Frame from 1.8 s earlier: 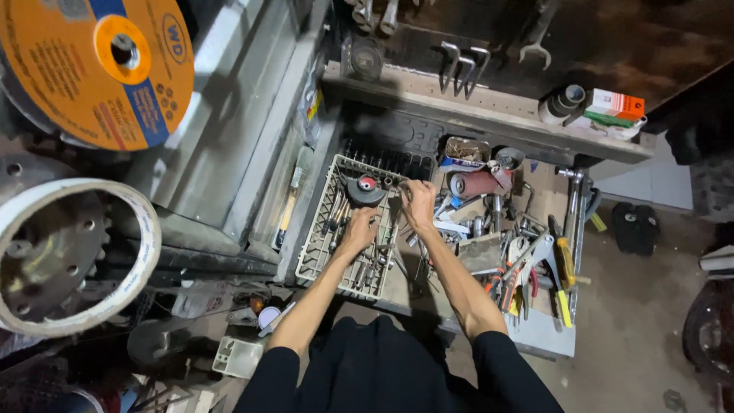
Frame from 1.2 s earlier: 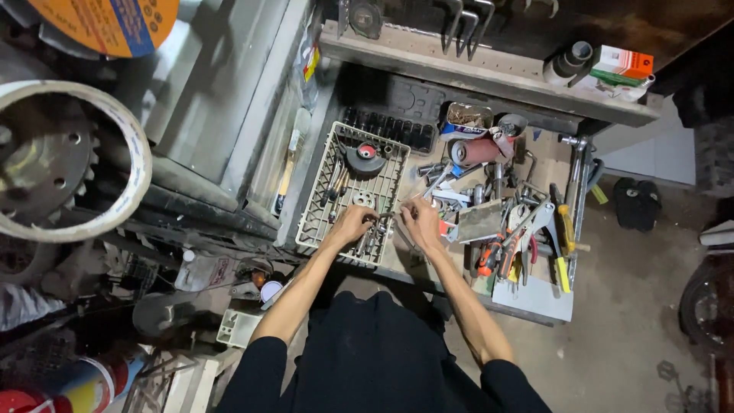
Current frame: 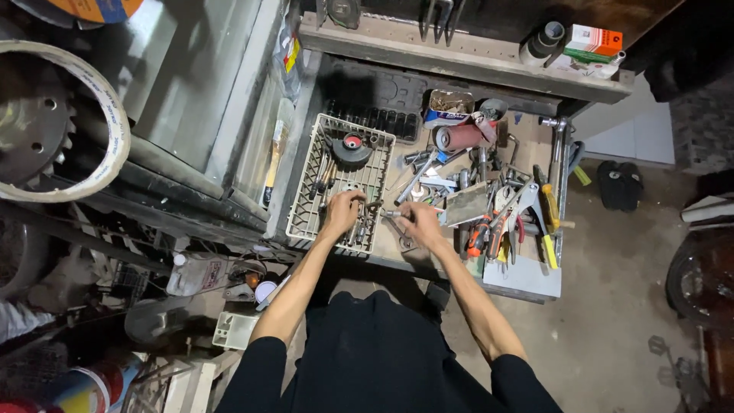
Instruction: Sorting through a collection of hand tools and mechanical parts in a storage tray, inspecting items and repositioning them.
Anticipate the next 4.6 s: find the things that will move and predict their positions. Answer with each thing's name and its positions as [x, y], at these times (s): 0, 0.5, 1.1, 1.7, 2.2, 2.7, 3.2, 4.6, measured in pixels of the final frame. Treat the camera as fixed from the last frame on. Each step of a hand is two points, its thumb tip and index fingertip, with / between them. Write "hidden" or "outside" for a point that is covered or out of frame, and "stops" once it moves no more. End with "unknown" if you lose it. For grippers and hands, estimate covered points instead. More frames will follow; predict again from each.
chrome socket: [391, 213] [388, 187] [386, 151] [385, 139] [383, 136] [381, 142] stops
left hand: [356, 200]/[367, 197] [380, 183]/[383, 179] [368, 162]/[374, 154] [373, 158]/[379, 148] [370, 162]/[377, 155] [370, 172]/[377, 168] [362, 200]/[367, 197] [354, 211]/[358, 207]
right hand: [396, 220]/[399, 212] [387, 194]/[394, 183] [381, 156]/[385, 146] [381, 147]/[385, 142] [383, 149]/[388, 136] [385, 154]/[390, 155] [376, 195]/[378, 195] [368, 244]/[363, 230]

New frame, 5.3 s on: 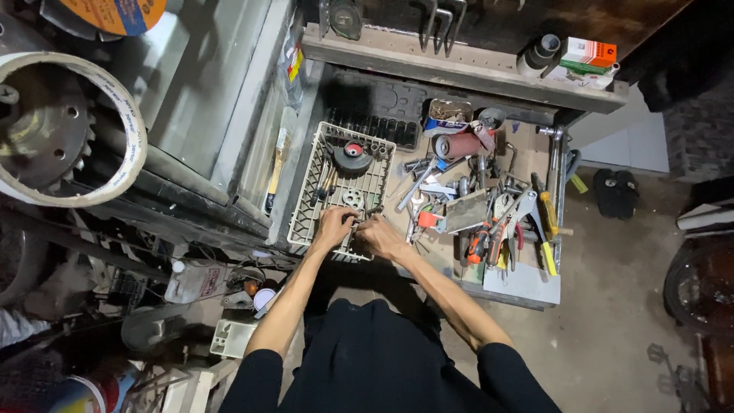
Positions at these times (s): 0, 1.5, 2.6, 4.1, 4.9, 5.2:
short steel socket: [356, 228] [378, 172] [383, 138] [383, 148] stops
dark deep socket: hidden hidden hidden [345, 211] [360, 205] [360, 203]
left hand: [352, 216]/[359, 214] [367, 180]/[368, 167] [367, 172]/[376, 164] [343, 223]/[347, 205] [362, 212]/[368, 197] [363, 213]/[366, 199]
right hand: [365, 243]/[362, 244] [377, 169]/[381, 165] [385, 145]/[379, 140] [374, 211]/[374, 206] [376, 190]/[379, 185] [381, 193]/[382, 190]

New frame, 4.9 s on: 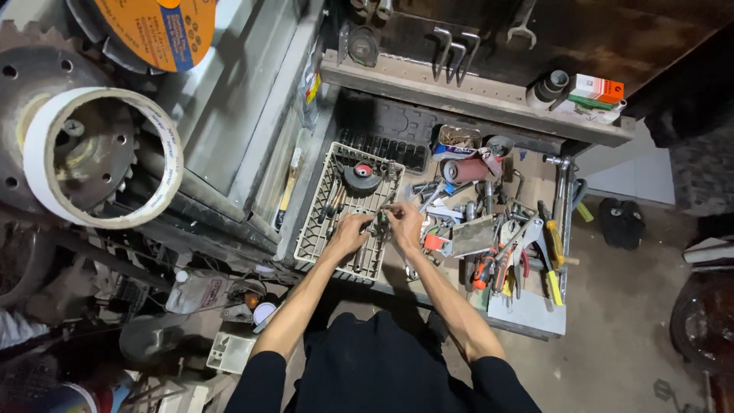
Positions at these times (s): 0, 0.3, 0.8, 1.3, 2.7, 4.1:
dark deep socket: [367, 226] [367, 224] [363, 225] [371, 218] hidden [386, 196]
left hand: [369, 232]/[376, 219] [369, 233]/[373, 219] [363, 232]/[368, 224] [375, 223]/[379, 216] [399, 210]/[406, 205] [394, 199]/[386, 191]
right hand: [384, 212]/[387, 207] [388, 215]/[390, 212] [390, 208]/[389, 203] [398, 207]/[400, 202] [425, 192]/[426, 188] [397, 182]/[403, 172]

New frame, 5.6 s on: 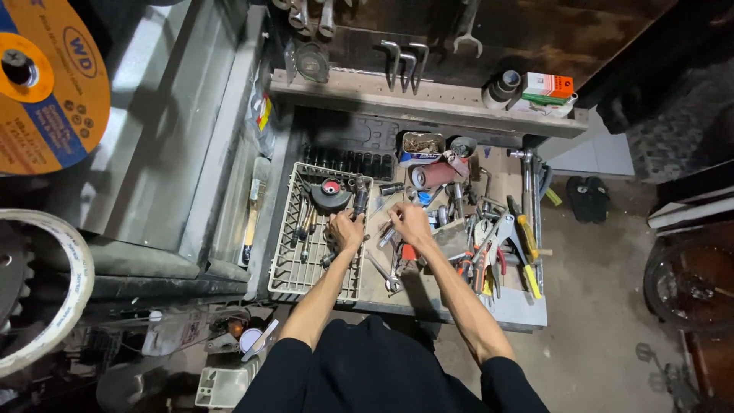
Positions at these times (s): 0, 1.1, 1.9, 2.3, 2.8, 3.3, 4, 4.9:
steel deep socket: [391, 188] [390, 184] [400, 190] [382, 189] [371, 189] [376, 195] [367, 195] [367, 195]
left hand: [360, 215]/[353, 210] [355, 222]/[361, 207] [358, 219]/[364, 207] [366, 218]/[367, 205] [359, 218]/[365, 202] [360, 216]/[368, 199] [339, 237]/[351, 229] [334, 260]/[338, 250]
right hand: [390, 216]/[390, 218] [396, 192]/[393, 186] [395, 191]/[401, 185] [370, 198]/[379, 188] [364, 196]/[371, 189] [379, 194]/[379, 186] [383, 228]/[382, 231] [369, 240]/[371, 236]

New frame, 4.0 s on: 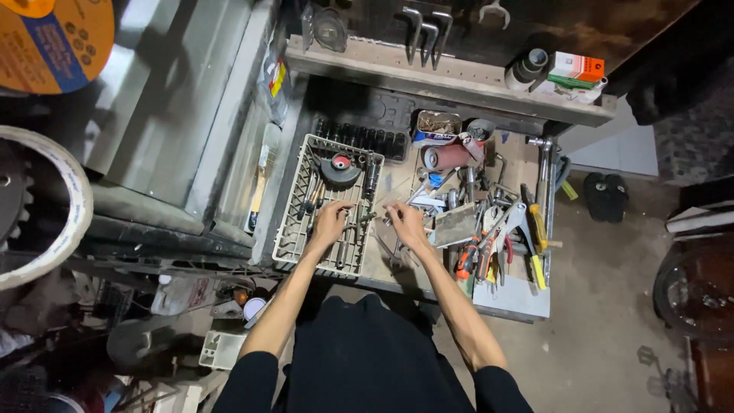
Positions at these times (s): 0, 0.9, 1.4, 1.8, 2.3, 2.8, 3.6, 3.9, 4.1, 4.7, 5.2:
thin metal bit: hidden [366, 216] [356, 205] [344, 201] [347, 199] [349, 198] [352, 202] hidden hidden hidden hidden
left hand: [343, 211]/[355, 205] [337, 235]/[342, 225] [335, 216]/[338, 211] [338, 201]/[334, 196] [339, 199]/[344, 192] [342, 201]/[349, 189] [346, 209]/[342, 200] [344, 207]/[342, 204] [340, 206]/[337, 203] [335, 205]/[338, 197] [337, 239]/[338, 228]
right hand: [387, 205]/[386, 208] [373, 216]/[375, 212] [359, 209]/[363, 204] [349, 205]/[352, 204] [339, 211]/[343, 210] [342, 213]/[345, 210] [360, 223]/[356, 215] [374, 227]/[369, 220] [381, 228]/[376, 222] [364, 232]/[359, 226] [358, 225]/[355, 225]

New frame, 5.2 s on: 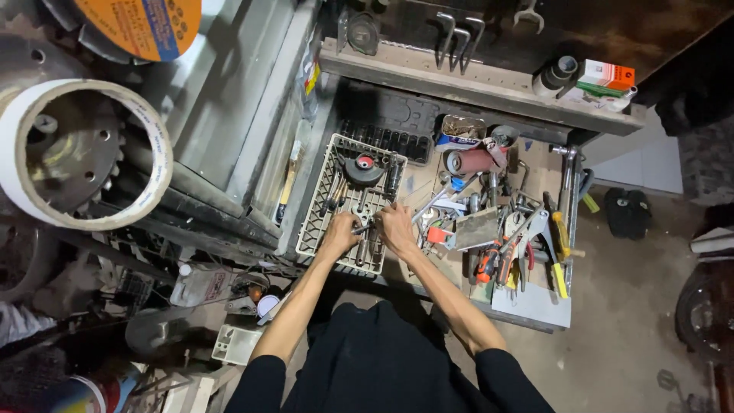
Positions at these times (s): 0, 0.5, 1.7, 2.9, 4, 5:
socket extension bar: [361, 228] [359, 217] [377, 191] hidden hidden hidden
left hand: [358, 236]/[360, 226] [358, 229]/[357, 221] [382, 194]/[376, 188] [358, 202]/[362, 198] [360, 221]/[365, 217] [353, 209]/[361, 201]
right hand: [380, 224]/[377, 224] [378, 223]/[375, 216] [390, 215]/[386, 211] [384, 218]/[381, 213] [380, 204]/[378, 200] [366, 199]/[373, 198]

